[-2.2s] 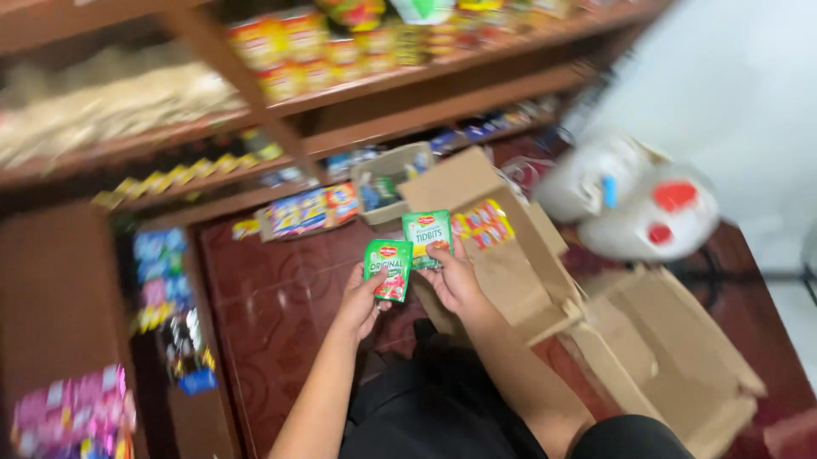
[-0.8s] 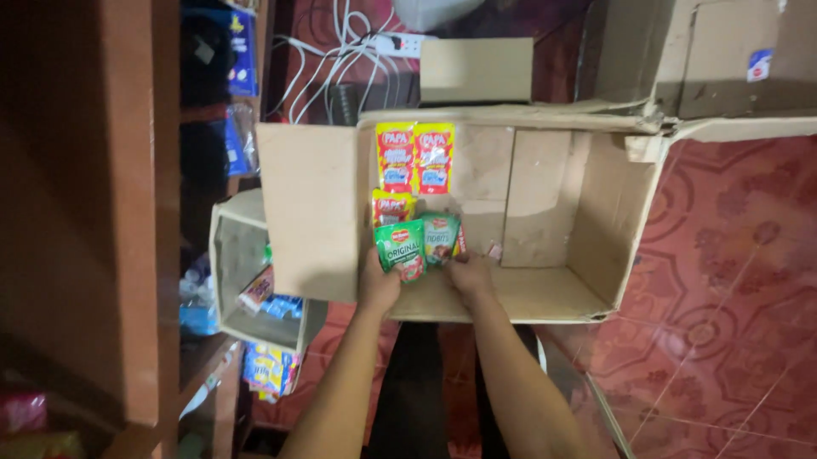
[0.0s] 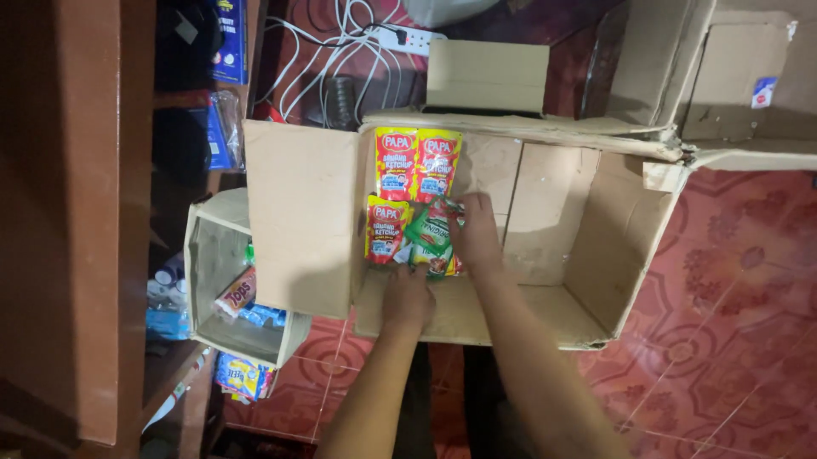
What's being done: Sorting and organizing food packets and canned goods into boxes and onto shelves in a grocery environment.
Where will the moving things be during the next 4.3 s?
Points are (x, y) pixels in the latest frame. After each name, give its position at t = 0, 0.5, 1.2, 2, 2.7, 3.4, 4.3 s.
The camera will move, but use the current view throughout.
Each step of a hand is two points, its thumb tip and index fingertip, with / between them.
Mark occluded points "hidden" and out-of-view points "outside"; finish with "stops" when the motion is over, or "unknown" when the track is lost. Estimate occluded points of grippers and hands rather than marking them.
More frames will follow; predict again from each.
left hand: (426, 286)/(426, 264) (432, 301)/(425, 286) (440, 310)/(431, 274) (514, 332)/(505, 291) outside/(659, 392) outside outside
right hand: (451, 219)/(455, 201) (433, 269)/(426, 248) (454, 234)/(441, 213) (589, 382)/(541, 324) outside/(750, 453) outside outside

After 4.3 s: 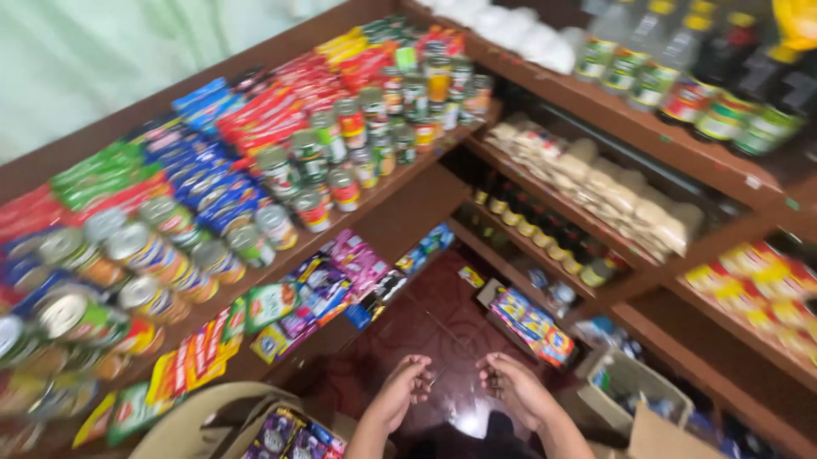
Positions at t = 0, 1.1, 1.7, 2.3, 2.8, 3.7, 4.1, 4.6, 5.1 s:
green Del Monte Tidbits pouch: hidden (260, 296) (245, 309) (254, 305) (258, 306) (374, 281) (430, 218) (459, 189) (454, 181)
green Del Monte Tidbits pouch: hidden (233, 310) hidden hidden hidden (346, 282) hidden hidden hidden
small push pin: hidden hidden hidden hidden hidden (419, 204) (442, 172) (444, 164) (442, 160)
left hand: (421, 363)/(427, 363) (295, 350)/(285, 348) (276, 305)/(254, 300) (283, 297)/(274, 289) (286, 301)/(272, 291) (367, 280)/(364, 272) (422, 226)/(413, 217) (446, 198)/(443, 191) (444, 191)/(444, 181)
right hand: (491, 360)/(482, 368) (308, 306)/(308, 317) (268, 274)/(264, 288) (263, 281)/(259, 290) (253, 282)/(255, 292) (421, 205)/(419, 209) (443, 170)/(448, 176) (444, 162)/(445, 165) (444, 160)/(445, 161)

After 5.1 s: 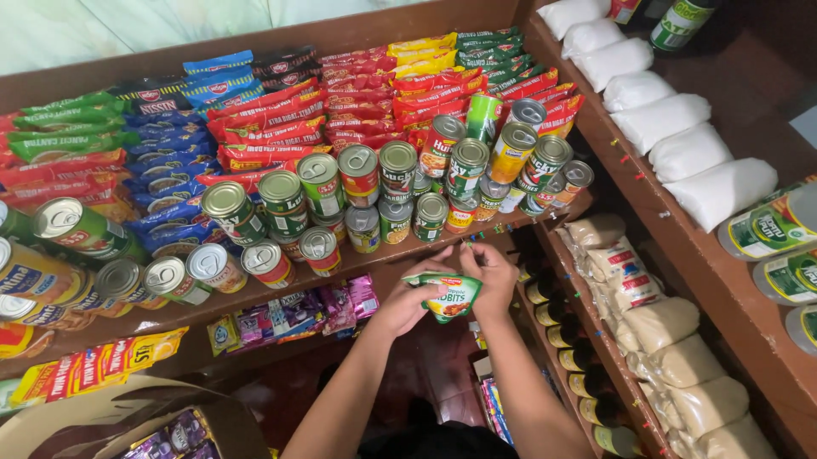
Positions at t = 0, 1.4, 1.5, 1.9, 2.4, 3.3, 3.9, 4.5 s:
green Del Monte Tidbits pouch: (449, 296) (444, 290) (445, 292) (436, 293) (439, 299) (433, 292) stops
small push pin: (463, 244) (460, 237) (460, 239) (467, 263) (462, 246) stops
left hand: (442, 289)/(450, 273) (438, 284)/(446, 268) (438, 285)/(446, 269) (429, 285)/(442, 264) (432, 287)/(446, 263) (426, 284)/(436, 269) (427, 284)/(436, 267) (421, 281)/(429, 267)
right hand: (465, 246)/(467, 245) (460, 242)/(465, 239) (460, 243)/(464, 240) (467, 267)/(469, 264) (462, 251)/(463, 254) (455, 249)/(458, 252) (454, 248)/(458, 252) (454, 244)/(452, 257)

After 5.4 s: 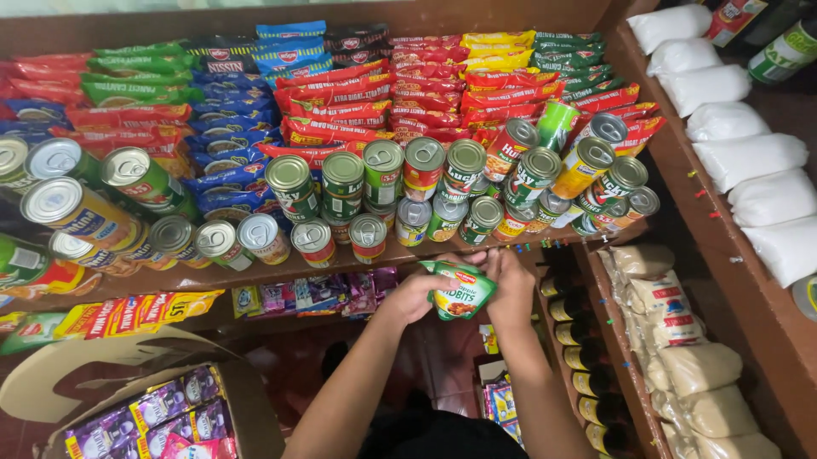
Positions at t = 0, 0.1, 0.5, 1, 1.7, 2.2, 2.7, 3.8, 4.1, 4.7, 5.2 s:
green Del Monte Tidbits pouch: (461, 292) (458, 290) (483, 319) (488, 330) (434, 349) (463, 400) outside outside outside outside outside
green Del Monte Tidbits pouch: hidden hidden (453, 289) (427, 326) (407, 348) (419, 372) outside outside outside outside outside
left hand: (455, 285)/(467, 272) (453, 283)/(467, 269) (466, 302)/(476, 286) (418, 316)/(433, 319) (402, 337)/(404, 335) (407, 369)/(411, 361) outside outside outside outside outside
right hand: (492, 248)/(489, 261) (499, 254)/(495, 263) (472, 328)/(477, 301) (485, 325)/(481, 303) (438, 340)/(433, 329) (475, 405)/(487, 379) outside outside outside outside outside

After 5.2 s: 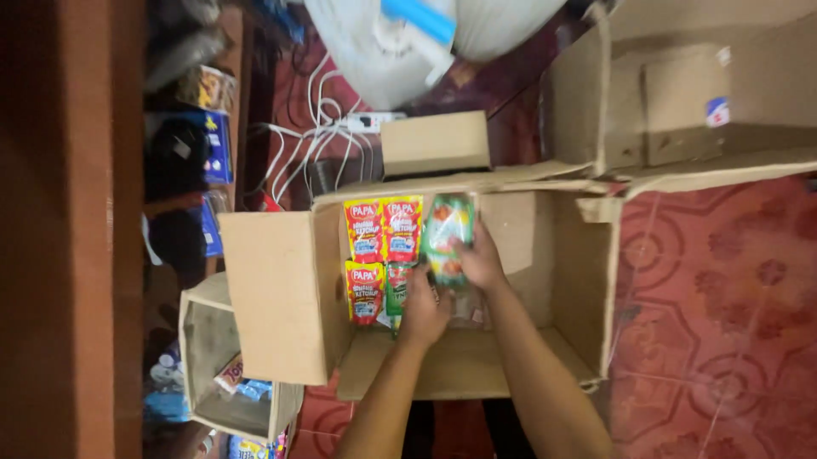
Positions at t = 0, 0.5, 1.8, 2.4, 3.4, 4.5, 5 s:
green Del Monte Tidbits pouch: (449, 228) (439, 225) hidden (470, 382) (470, 382) hidden hidden
left hand: (449, 295)/(428, 267) (464, 300)/(453, 270) (474, 437)/(552, 220) unknown

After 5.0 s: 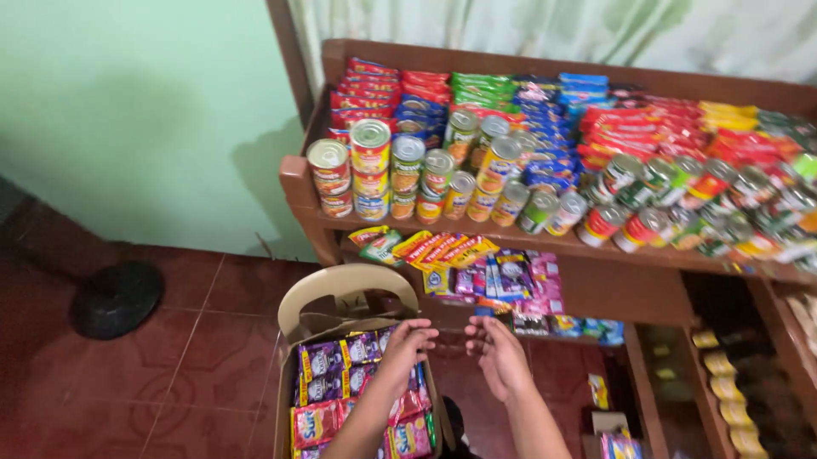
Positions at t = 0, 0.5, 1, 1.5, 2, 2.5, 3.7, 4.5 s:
red and yellow Star twin pack sachets: (443, 249) (443, 249) (428, 243) (422, 241) (420, 241) (426, 241) (408, 242) (411, 245)
left hand: (426, 334)/(429, 327) (445, 267)/(433, 261) (457, 256)/(451, 246) (444, 255)/(436, 250) (437, 252)/(413, 256) (443, 252)/(436, 248) (430, 259)/(425, 251) (413, 257)/(410, 251)
right hand: (490, 321)/(476, 319) (478, 234)/(456, 242) (471, 233)/(461, 237) (468, 233)/(461, 239) (465, 233)/(457, 239) (463, 251)/(456, 253) (440, 229)/(430, 233) (426, 247)/(418, 254)

